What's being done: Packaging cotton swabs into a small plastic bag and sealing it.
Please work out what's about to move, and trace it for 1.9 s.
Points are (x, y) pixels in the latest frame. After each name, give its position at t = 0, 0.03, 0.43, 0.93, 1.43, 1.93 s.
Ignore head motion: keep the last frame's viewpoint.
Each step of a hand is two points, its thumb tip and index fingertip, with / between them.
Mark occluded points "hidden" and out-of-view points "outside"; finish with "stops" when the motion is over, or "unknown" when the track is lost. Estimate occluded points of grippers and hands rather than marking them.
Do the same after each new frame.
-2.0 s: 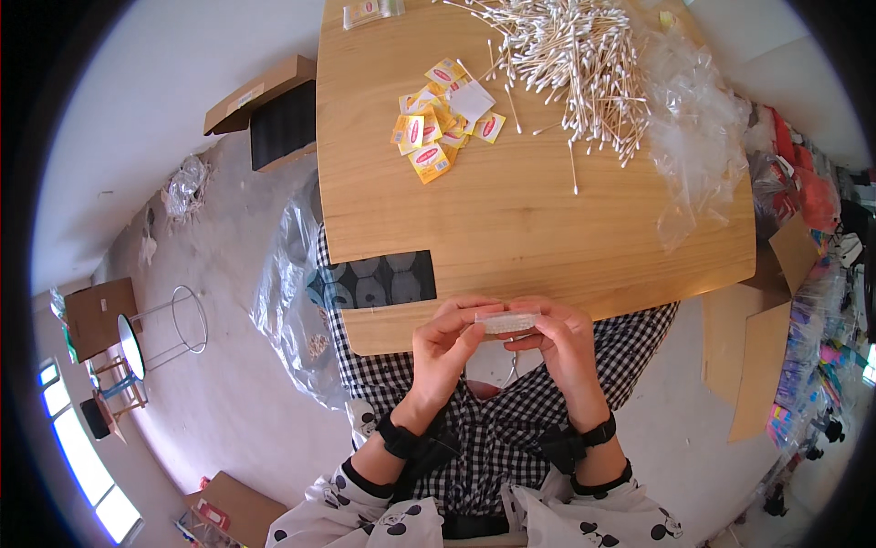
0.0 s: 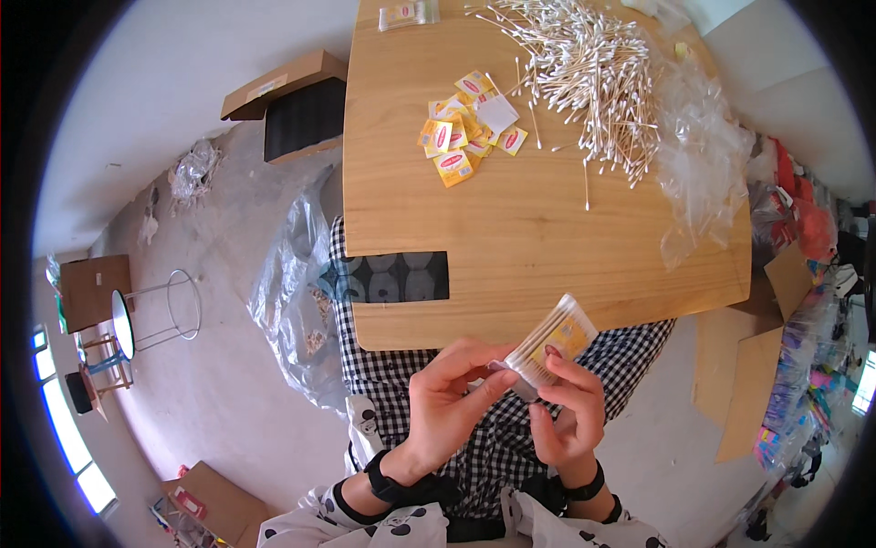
small clear bag of cotton swabs with yellow label: (550, 347) (551, 347) (547, 382) (556, 386) (558, 393) (559, 399)
left hand: (512, 380)/(511, 347) (510, 379)/(511, 347) (497, 388)/(511, 359) (515, 397)/(507, 376) (522, 405)/(523, 381) unknown
right hand: (529, 401)/(547, 381) (529, 403)/(551, 379) (535, 402)/(558, 356) (543, 405)/(553, 369) (558, 405)/(557, 375) (586, 408)/(560, 371)

